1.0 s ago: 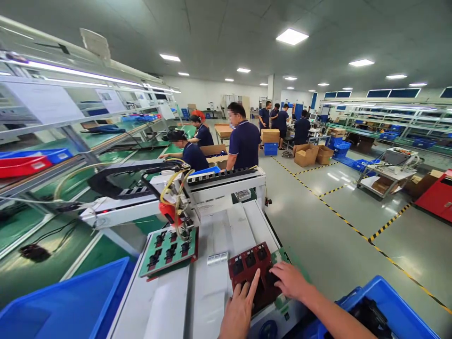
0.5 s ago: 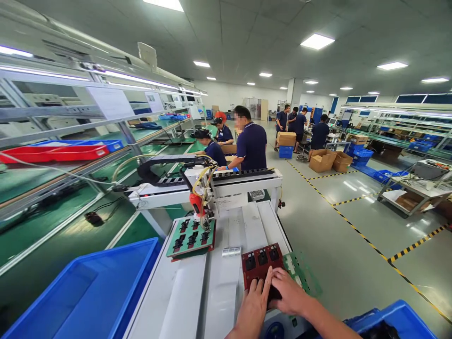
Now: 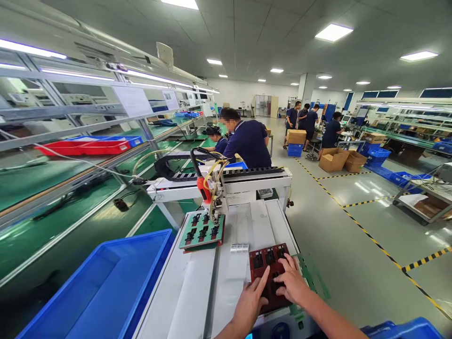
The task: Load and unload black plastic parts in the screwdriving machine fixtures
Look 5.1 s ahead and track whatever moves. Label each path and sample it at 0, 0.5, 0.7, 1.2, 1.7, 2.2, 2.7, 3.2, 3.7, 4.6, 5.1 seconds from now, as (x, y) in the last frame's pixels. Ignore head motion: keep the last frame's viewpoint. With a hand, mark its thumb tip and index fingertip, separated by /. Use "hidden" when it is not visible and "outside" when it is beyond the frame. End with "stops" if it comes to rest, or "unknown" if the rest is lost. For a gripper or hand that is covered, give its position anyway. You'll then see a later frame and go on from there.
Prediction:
green fixture cover plate with cutouts: (311, 279) (308, 279) (310, 262) (302, 243) (267, 276) (265, 271) (266, 263) (275, 276) stops
left hand: (256, 300)/(269, 267) (263, 298)/(262, 273) (262, 299)/(261, 275) (245, 290)/(246, 274) (248, 287)/(249, 269) (268, 292)/(263, 262) (263, 276)/(266, 265) (241, 289)/(247, 272) (207, 329)/(216, 328) (230, 289)/(233, 277) (230, 283)/(232, 284)
right hand: (276, 296)/(272, 286) (307, 257)/(314, 263) (316, 242)/(321, 252) (317, 231)/(317, 233) (285, 256)/(288, 260) (265, 239)/(269, 229) (269, 260)/(273, 247) (260, 283)/(262, 266) outside/(235, 338) (238, 282)/(237, 288) (239, 283)/(236, 283)

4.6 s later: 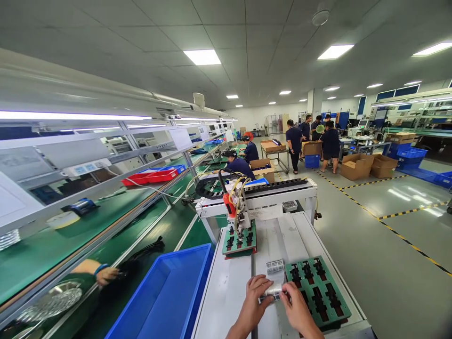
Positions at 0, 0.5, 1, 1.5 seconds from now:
right hand: (282, 291)/(281, 298) (283, 291)/(280, 292) (283, 288)/(281, 293) (285, 292)/(282, 275)

